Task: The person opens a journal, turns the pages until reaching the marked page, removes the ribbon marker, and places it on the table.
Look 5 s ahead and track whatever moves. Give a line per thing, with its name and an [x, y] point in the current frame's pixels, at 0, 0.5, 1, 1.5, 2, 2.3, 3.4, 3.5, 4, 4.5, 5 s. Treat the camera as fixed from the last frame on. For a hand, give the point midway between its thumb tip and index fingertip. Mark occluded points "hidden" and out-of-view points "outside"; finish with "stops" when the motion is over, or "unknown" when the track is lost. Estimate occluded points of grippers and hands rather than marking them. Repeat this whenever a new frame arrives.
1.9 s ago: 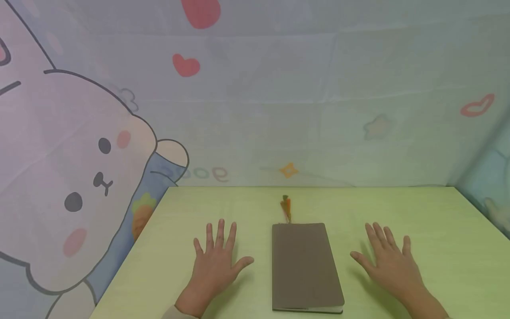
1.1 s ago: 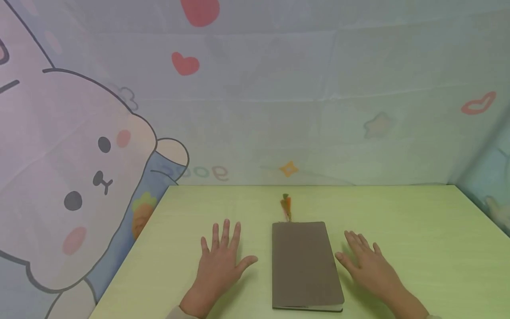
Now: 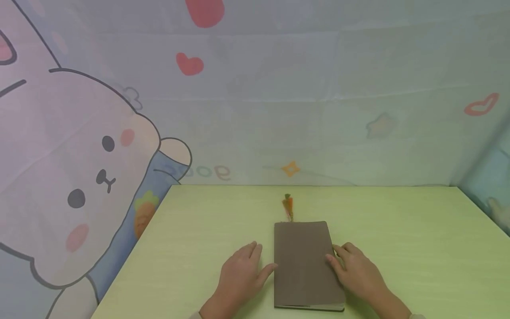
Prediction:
brown journal: [307, 265] [306, 263] [299, 262] [301, 259] [283, 255] [283, 255] [277, 258] stops
left hand: [266, 250] [258, 247] [246, 236] [240, 225] [240, 218] [243, 225] [241, 237] [241, 238] unknown
right hand: [324, 245] [317, 235] [295, 242] [266, 271] [252, 289] [249, 295] [303, 272] [308, 270] [316, 268] [307, 258] [298, 248]

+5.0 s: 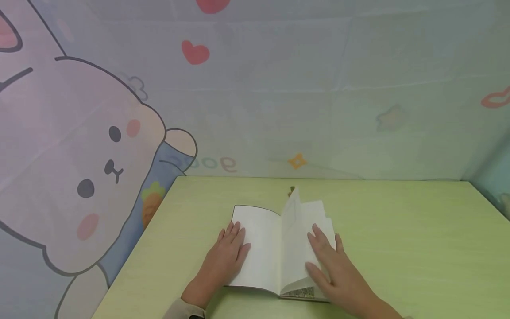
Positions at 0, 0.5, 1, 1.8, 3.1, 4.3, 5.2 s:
left hand: [245, 232] [244, 229] [240, 222] [251, 213] [255, 221] stops
right hand: [304, 242] [282, 255] [262, 271] [251, 289] [252, 292] [306, 244] [308, 236]

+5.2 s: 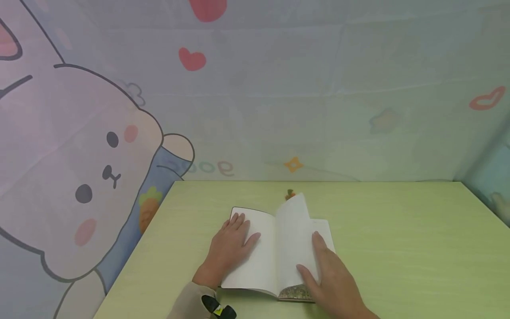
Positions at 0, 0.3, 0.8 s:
right hand: [302, 243] [290, 252] [276, 257]

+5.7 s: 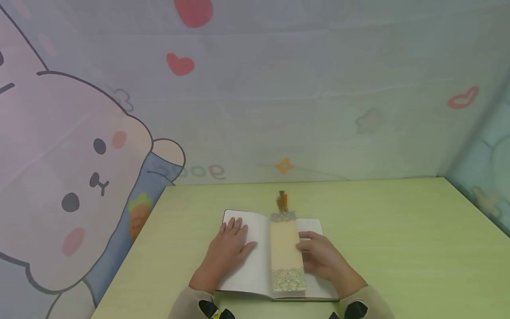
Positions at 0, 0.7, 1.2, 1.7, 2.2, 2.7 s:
cream bookmark with yellow tassel: [286, 252] [305, 244] [325, 245] [337, 248] [351, 249] [361, 250]
right hand: [291, 235] [311, 229] [328, 230] [339, 234] [353, 235] [362, 236]

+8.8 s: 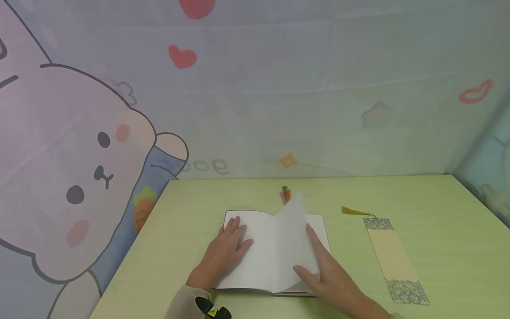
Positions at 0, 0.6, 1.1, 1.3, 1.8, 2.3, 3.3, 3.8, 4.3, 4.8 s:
left hand: [247, 228] [243, 226] [241, 222] [239, 221] [243, 225] [242, 227] [241, 227] [240, 227] [240, 229] [244, 233]
right hand: [296, 240] [269, 253] [253, 265] [247, 268] [235, 285] [230, 299] [288, 270] [320, 263] [320, 267] [316, 259]

